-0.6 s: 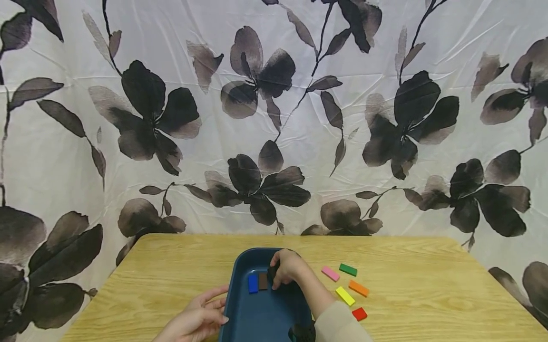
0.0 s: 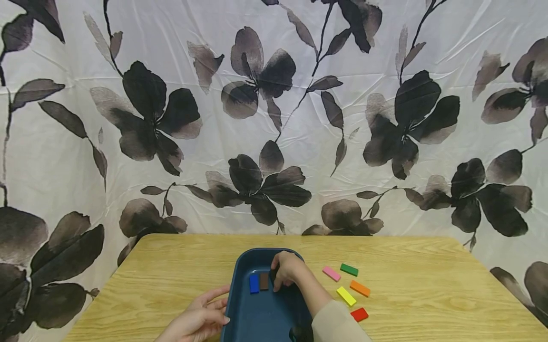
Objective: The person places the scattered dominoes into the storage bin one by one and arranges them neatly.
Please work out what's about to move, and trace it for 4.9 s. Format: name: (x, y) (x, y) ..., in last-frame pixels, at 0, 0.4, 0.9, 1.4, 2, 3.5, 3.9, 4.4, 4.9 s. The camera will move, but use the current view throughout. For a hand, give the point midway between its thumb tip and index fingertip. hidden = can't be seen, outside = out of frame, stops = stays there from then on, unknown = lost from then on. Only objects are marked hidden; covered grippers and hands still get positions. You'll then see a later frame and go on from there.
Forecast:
orange domino: (360, 288) (360, 288) (360, 288) (360, 288) (360, 288) (358, 289) (358, 282) (353, 274) (343, 268)
right hand: (266, 277) (266, 260) (286, 246) (319, 249) (345, 267) (349, 291) (349, 284) (344, 275) (334, 269)

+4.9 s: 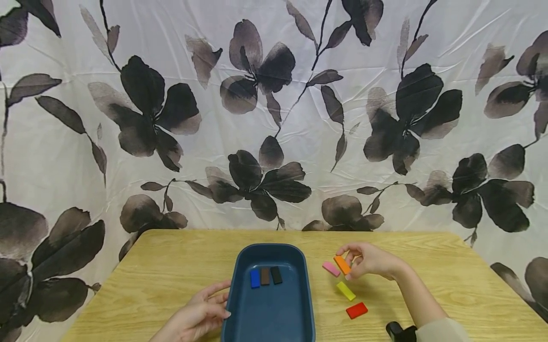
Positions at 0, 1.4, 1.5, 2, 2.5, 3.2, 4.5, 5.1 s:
orange domino: (342, 264) (310, 251) (307, 250) (286, 247) (267, 253) (252, 273) (248, 296) (249, 300)
right hand: (334, 265) (302, 252) (299, 252) (279, 249) (261, 255) (246, 275) (241, 295) (242, 296)

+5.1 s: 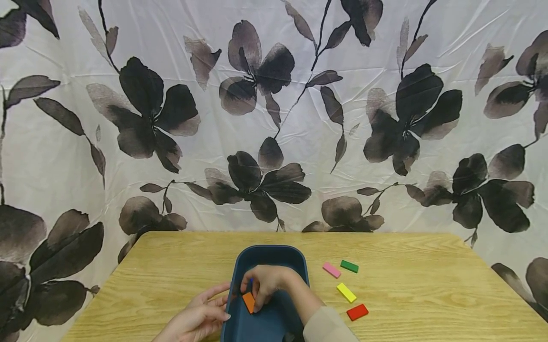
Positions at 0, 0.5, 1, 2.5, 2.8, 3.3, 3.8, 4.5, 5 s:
green domino: (349, 266) (349, 266) (349, 266) (349, 266) (349, 266) (349, 264) (350, 264) (346, 259) (337, 254)
right hand: (242, 298) (249, 276) (280, 258) (347, 259) (344, 261) (337, 266) (339, 267) (336, 260) (329, 257)

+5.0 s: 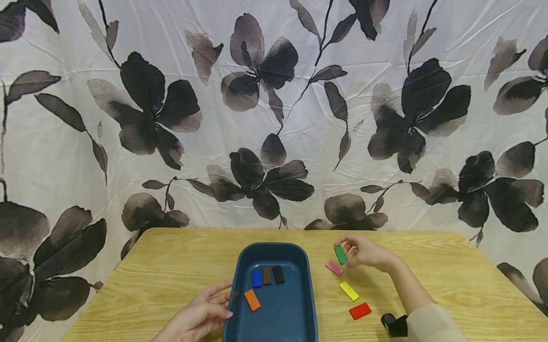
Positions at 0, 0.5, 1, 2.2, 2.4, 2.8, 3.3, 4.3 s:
green domino: (341, 254) (328, 248) (312, 243) (271, 258) (268, 257) (260, 270) (260, 288) (266, 296)
right hand: (332, 255) (320, 250) (304, 244) (263, 259) (260, 259) (253, 271) (253, 288) (259, 296)

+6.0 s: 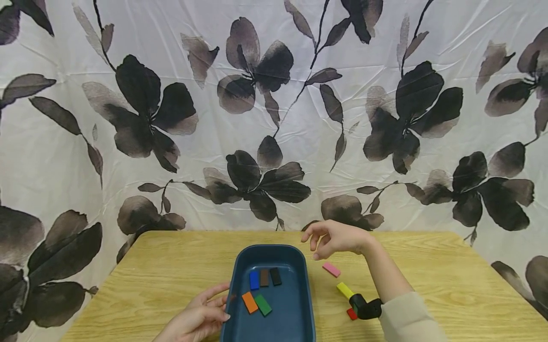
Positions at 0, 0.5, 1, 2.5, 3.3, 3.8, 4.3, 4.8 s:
yellow domino: (344, 290) (344, 290) (344, 290) (346, 292) (347, 289) (348, 286) (347, 280) (345, 277)
right hand: (301, 249) (327, 259) (344, 275) (338, 290) (338, 289) (340, 287) (339, 281) (337, 277)

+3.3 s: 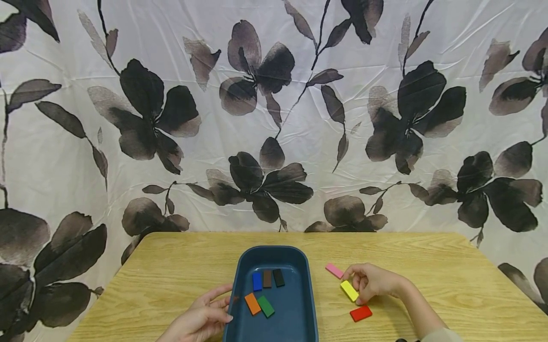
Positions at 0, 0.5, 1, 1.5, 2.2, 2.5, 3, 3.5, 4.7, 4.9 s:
yellow domino: (350, 291) (351, 288) (350, 282) (348, 278) (335, 267) (326, 264) (310, 258) (294, 257) (266, 261) (265, 264)
right hand: (341, 291) (343, 289) (343, 283) (340, 278) (328, 269) (320, 265) (304, 259) (287, 257) (262, 261) (260, 264)

